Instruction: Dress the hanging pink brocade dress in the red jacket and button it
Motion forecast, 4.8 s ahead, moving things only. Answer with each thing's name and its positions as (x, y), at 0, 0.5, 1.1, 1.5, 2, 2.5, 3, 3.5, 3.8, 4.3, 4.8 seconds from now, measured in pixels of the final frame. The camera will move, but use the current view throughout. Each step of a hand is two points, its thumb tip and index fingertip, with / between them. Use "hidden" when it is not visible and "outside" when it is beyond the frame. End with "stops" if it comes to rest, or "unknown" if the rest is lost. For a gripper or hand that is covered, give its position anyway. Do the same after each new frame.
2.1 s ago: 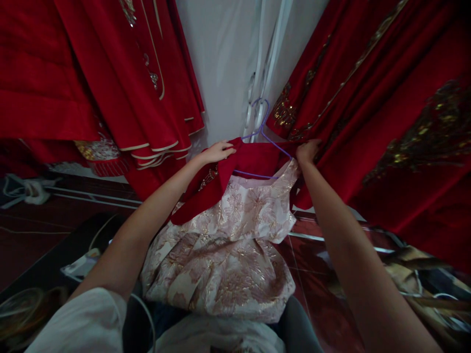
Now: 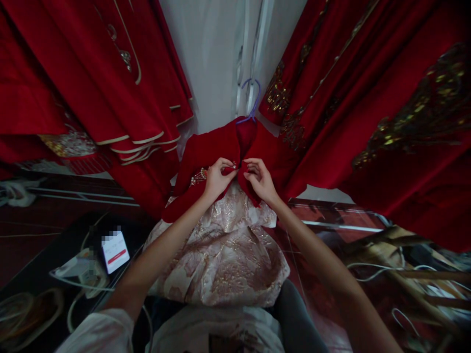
red jacket: (235, 160) (234, 160) (235, 160) (235, 162) (236, 167) (235, 172) (234, 168) stops
left hand: (236, 170)/(232, 165) (235, 171)/(236, 167) (239, 170)/(238, 169) (238, 170)/(239, 172) (219, 177)/(222, 175) (219, 188)/(214, 180) (213, 175)/(213, 172) (212, 175)/(212, 170) (214, 174)/(213, 170) (215, 183)/(210, 171) (239, 187)/(238, 181)
right hand: (246, 175)/(247, 163) (245, 168)/(245, 165) (243, 166)/(241, 158) (243, 168)/(241, 160) (263, 192)/(261, 180) (237, 186)/(240, 175) (221, 176)/(221, 170) (219, 175)/(217, 168) (217, 173)/(216, 167) (230, 176)/(225, 172) (261, 189)/(256, 185)

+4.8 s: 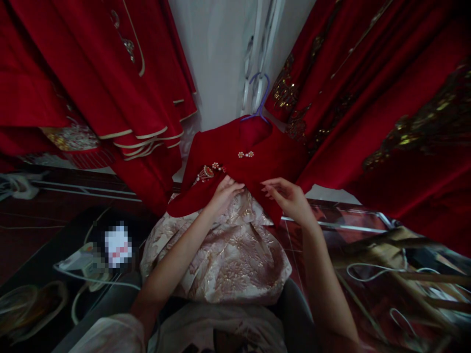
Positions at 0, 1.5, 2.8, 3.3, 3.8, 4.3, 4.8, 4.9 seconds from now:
left hand: (245, 185)/(243, 179) (204, 184)/(204, 179) (220, 197)/(218, 193) (222, 198)/(220, 195) (220, 202)/(219, 198) (220, 206)/(218, 199) (220, 199)/(218, 198) (220, 199)/(218, 199)
right hand: (268, 188)/(263, 184) (228, 209)/(230, 199) (230, 196)/(232, 190) (226, 194)/(225, 194) stops

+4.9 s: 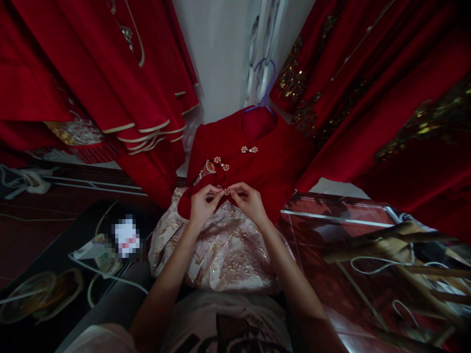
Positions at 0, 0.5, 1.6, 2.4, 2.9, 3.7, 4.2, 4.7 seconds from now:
pink brocade dress: (224, 247) (224, 247) (224, 247) (230, 227) (233, 222) (229, 226) (236, 223) (236, 218)
red jacket: (242, 165) (243, 166) (249, 165) (254, 137) (251, 142) (234, 153) stops
purple hanger: (261, 105) (261, 105) (261, 105) (261, 105) (261, 105) (261, 105) (263, 122) (263, 123)
left hand: (224, 193)/(222, 193) (221, 166)/(223, 159) (254, 151)/(255, 153) (225, 131)/(219, 128) (209, 133)/(203, 130) (207, 160)/(206, 162) (236, 134)/(235, 138) (231, 138)/(229, 142)
right hand: (232, 191)/(229, 190) (232, 198)/(231, 187) (249, 176)/(248, 169) (297, 129)/(300, 125) unknown

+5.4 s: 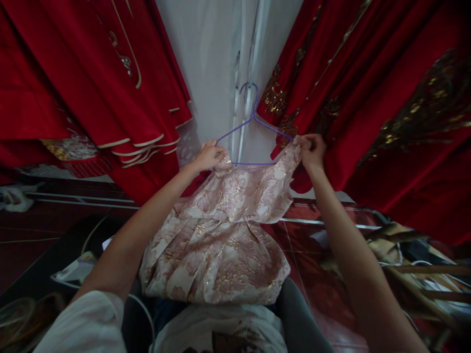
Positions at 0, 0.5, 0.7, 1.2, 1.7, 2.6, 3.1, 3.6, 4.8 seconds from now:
pink brocade dress: (230, 226) (226, 228) (226, 227) (226, 228) (225, 227) (222, 231) (225, 228) (224, 229) (222, 236)
left hand: (226, 153)/(224, 158) (190, 152)/(193, 156) (185, 157)/(188, 161) (194, 156)/(196, 159) (192, 160)/(194, 161) (191, 139)/(199, 141) unknown
right hand: (303, 138)/(300, 140) (289, 133)/(288, 136) (287, 134)/(286, 136) (288, 134)/(287, 136) (287, 134)/(286, 136) (279, 139)/(281, 145) (280, 139)/(281, 145) (280, 139)/(280, 145) (258, 135)/(270, 138)

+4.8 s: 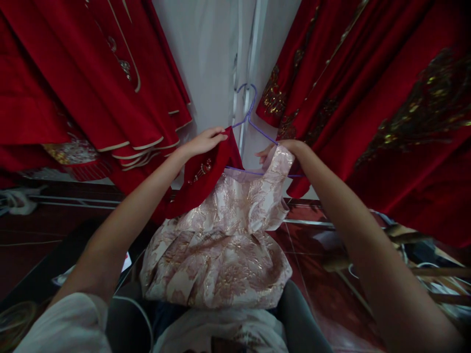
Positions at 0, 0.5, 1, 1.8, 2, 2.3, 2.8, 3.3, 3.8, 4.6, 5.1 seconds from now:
red jacket: (208, 172) (207, 171) (215, 164) (228, 162) (229, 163) (230, 162) (234, 164) (236, 170) (235, 173) (233, 181) (234, 176)
purple hanger: (248, 140) (246, 141) (246, 140) (250, 140) (249, 140) (247, 137) (245, 125) (246, 121) stops
left hand: (227, 136)/(223, 142) (226, 139)/(222, 144) (224, 141)/(221, 145) (226, 144)/(226, 142) (227, 145)/(227, 143) (226, 145)/(226, 144) (228, 146)/(227, 143) (236, 170)/(235, 169) (235, 179)/(233, 167) (233, 179)/(232, 174) (236, 177)/(234, 172)

